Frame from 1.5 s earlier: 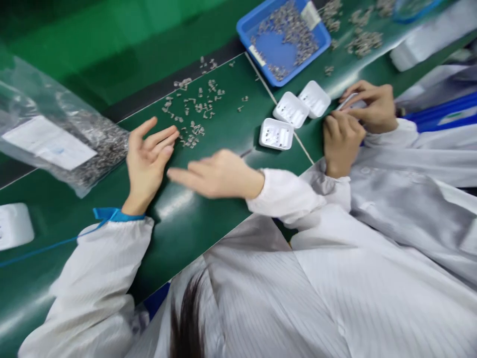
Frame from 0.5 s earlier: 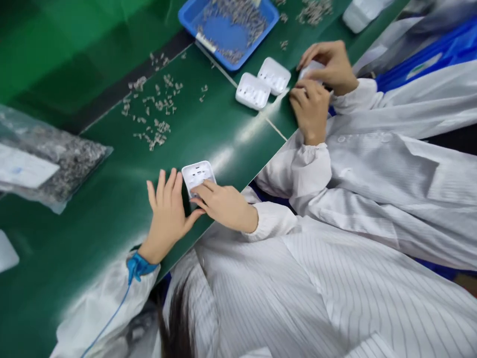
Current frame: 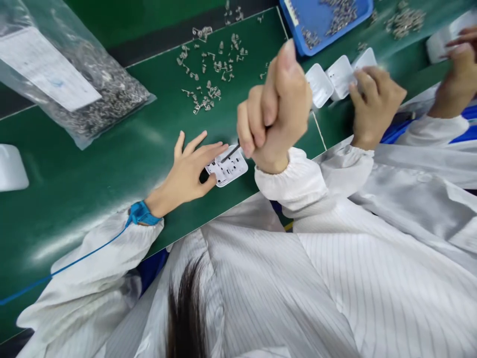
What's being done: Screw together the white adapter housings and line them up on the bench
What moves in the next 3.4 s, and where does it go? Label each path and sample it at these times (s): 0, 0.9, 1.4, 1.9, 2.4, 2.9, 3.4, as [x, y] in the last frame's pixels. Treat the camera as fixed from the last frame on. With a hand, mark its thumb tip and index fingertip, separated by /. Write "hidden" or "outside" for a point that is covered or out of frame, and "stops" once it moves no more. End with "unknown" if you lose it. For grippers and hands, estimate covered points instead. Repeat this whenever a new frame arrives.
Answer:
white adapter housing: [228, 166] [224, 166] [222, 172] [219, 163] [114, 176] [46, 165] [55, 164]
thin black screwdriver: [232, 152] [210, 158] [238, 161] [249, 162] [237, 166] [229, 172] [229, 169]
left hand: [218, 172]/[227, 148] [222, 170]/[222, 156] [222, 169]/[222, 157] [214, 172]/[223, 145] [131, 178]/[98, 184] [48, 167]/outside outside
right hand: [286, 33]/[274, 115] [222, 79]/[229, 115] unknown

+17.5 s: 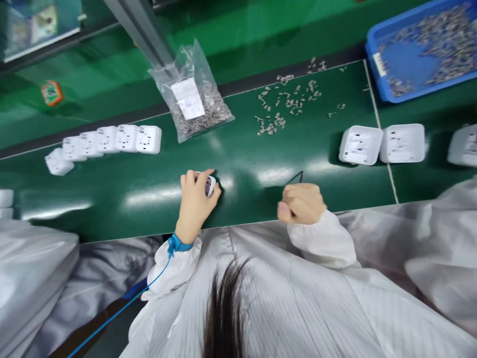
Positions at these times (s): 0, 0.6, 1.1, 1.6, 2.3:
white adapter housing: [209, 185] [168, 155] [170, 161] [162, 139] [169, 131]
thin black screwdriver: hidden [281, 183] [285, 180] [290, 178] hidden
left hand: [216, 186]/[214, 170] [151, 154]/[155, 159] [181, 170]/[168, 157] [176, 137]/[161, 131] [208, 162]/[201, 141]

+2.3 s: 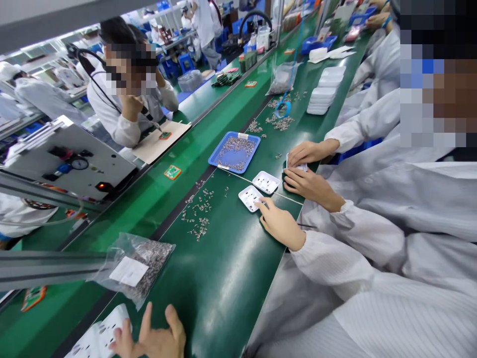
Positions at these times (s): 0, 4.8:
white adapter housing: [251, 198] [115, 329]
white adapter housing: [265, 182] [260, 200]
right hand: [265, 214]/[256, 204] [256, 219]/[255, 215]

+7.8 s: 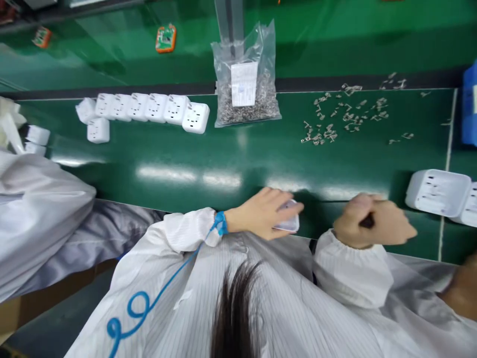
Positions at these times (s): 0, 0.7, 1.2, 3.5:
white adapter housing: [438, 192] [438, 192] [413, 185] [300, 207]
thin black screwdriver: [358, 207] [310, 211] hidden [343, 195]
right hand: [308, 190]/[311, 203] [299, 197]/[307, 210] [426, 208]/[411, 202] [369, 181]/[351, 198]

